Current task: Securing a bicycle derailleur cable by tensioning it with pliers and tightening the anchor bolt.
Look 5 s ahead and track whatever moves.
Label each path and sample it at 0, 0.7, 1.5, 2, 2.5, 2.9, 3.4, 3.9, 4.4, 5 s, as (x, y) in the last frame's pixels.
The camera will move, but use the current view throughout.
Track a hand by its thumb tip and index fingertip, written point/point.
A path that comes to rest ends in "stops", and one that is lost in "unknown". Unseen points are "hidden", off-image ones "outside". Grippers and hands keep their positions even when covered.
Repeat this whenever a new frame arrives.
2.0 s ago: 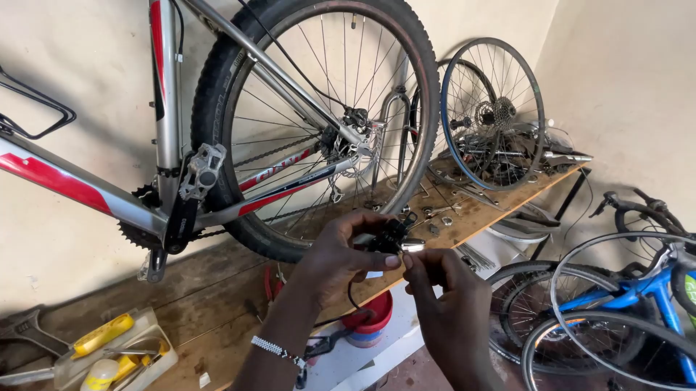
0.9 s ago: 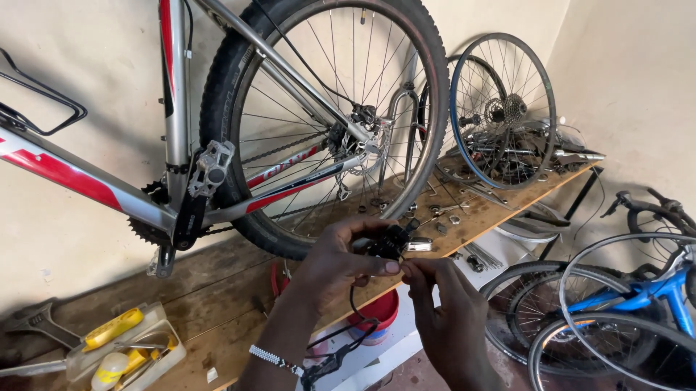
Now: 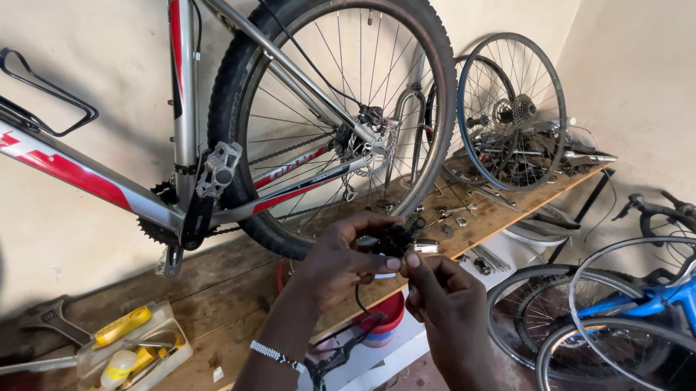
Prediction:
black brake caliper with hose and lever: (395, 240) (389, 227) (378, 218) (378, 211) (377, 213) (376, 218) (375, 216) (372, 223) (371, 217) (373, 216)
left hand: (397, 267)/(401, 226) (387, 245)/(392, 214) (371, 235)/(379, 206) (374, 228)/(381, 198) (372, 230)/(383, 202) (368, 236)/(381, 209) (369, 233)/(377, 207) (366, 242)/(373, 210) (369, 235)/(368, 203) (363, 237)/(370, 201)
right hand: (413, 257)/(401, 277) (406, 246)/(389, 264) (393, 235)/(396, 241) (387, 226)/(384, 240) (388, 232)/(390, 235) (387, 230)/(382, 245) (382, 240)/(383, 233) (387, 234)/(380, 245) (382, 239)/(385, 237) (387, 233)/(381, 242)

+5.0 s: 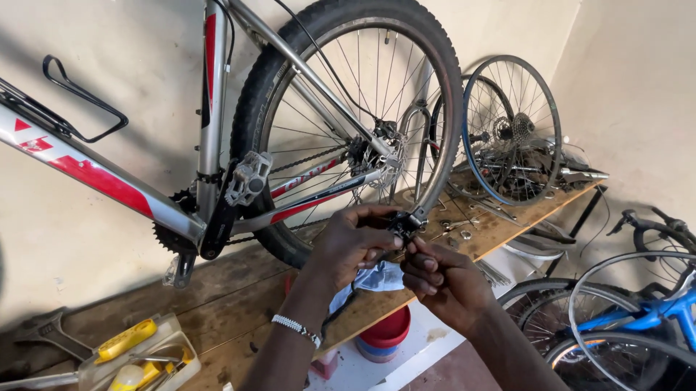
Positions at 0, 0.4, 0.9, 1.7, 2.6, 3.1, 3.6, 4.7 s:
black brake caliper with hose and lever: (403, 226) (388, 231) (380, 227) (375, 244) (290, 304) (278, 329) (271, 338) (307, 282)
red-handled pliers: (290, 282) (290, 282) (290, 282) (290, 282) (290, 282) (290, 282) (290, 282) (342, 284)
left hand: (395, 246)/(399, 211) (382, 244)/(386, 223) (378, 241)/(381, 229) (377, 258)/(379, 238) (294, 310)/(292, 300) (300, 336)/(279, 318) (270, 324)/(270, 318) (283, 257)/(306, 265)
right hand: (417, 243)/(412, 252) (396, 249)/(399, 240) (389, 239)/(391, 235) (392, 256)/(386, 257) (338, 296)/(337, 315) (297, 326)/(308, 326) (302, 320)/(315, 305) (342, 304)/(337, 309)

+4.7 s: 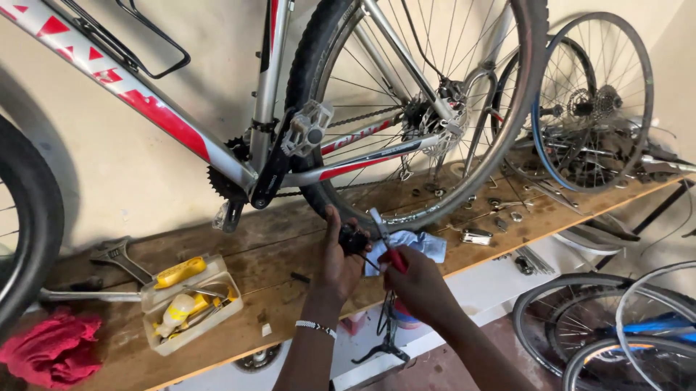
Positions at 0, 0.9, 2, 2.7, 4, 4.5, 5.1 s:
black brake caliper with hose and lever: (352, 239) (361, 232) (366, 214) (372, 217) (375, 215) (375, 214) (371, 220)
red-handled pliers: (389, 245) (393, 264) (400, 261) (398, 223) (405, 241) (403, 246) (395, 242)
left hand: (331, 211)/(352, 222) (344, 212)/(353, 205) (368, 207)/(376, 199) (382, 214)/(381, 198) (387, 203)/(389, 207) (396, 210)/(386, 205) (375, 196)/(381, 219)
right hand: (387, 265)/(381, 269) (384, 271)/(374, 274) (389, 275)/(390, 283) (388, 228)/(393, 240) (430, 262)/(415, 248) (398, 262)/(411, 268) (393, 257)/(407, 261)

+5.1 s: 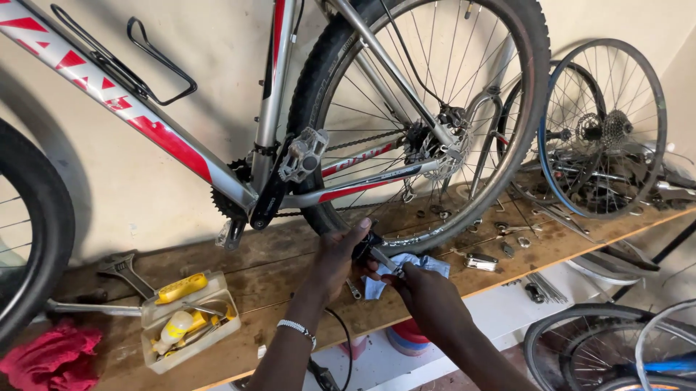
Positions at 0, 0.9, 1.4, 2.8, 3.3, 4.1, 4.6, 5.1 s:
black brake caliper with hose and lever: (364, 245) (276, 292) outside hidden hidden hidden hidden hidden
red-handled pliers: (391, 267) (345, 314) outside hidden hidden hidden hidden outside
left hand: (369, 221)/(375, 245) (237, 273)/(278, 277) outside unknown
right hand: (388, 283)/(403, 287) (325, 344)/(337, 351) outside unknown

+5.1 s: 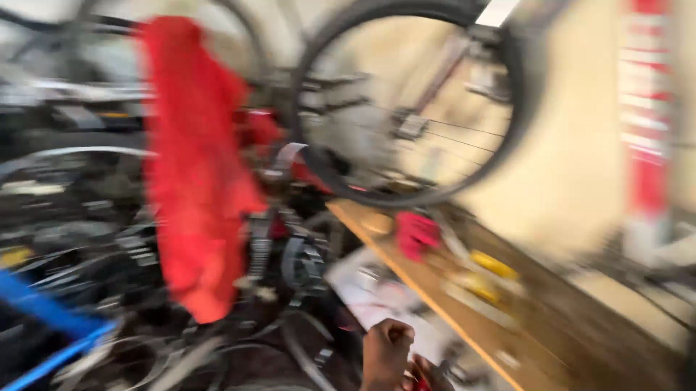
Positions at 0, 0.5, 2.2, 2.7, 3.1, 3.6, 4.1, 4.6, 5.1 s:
red-handled pliers: (373, 319) outside hidden hidden outside outside outside outside outside
left hand: (407, 330)/(409, 329) outside unknown

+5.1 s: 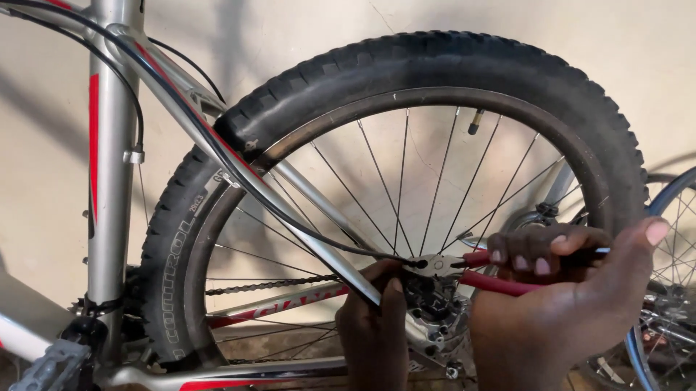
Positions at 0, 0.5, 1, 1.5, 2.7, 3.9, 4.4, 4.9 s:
red-handled pliers: (473, 269) (471, 268) (459, 266) (465, 257) (466, 272) (424, 259) (447, 258) (442, 255)
left hand: (391, 284)/(399, 267) (389, 280)/(411, 269) (388, 282)/(406, 265) (388, 282)/(403, 262) (390, 283)/(393, 263) (488, 380)/(551, 213) (570, 266)/(564, 200) (572, 234)/(548, 194)
right hand: (635, 231)/(556, 235) (623, 221)/(555, 236) (662, 228)/(555, 238) (620, 185)/(557, 227) (616, 242)/(548, 230) (594, 211)/(558, 236) (580, 242)/(567, 262) (579, 224)/(568, 238)

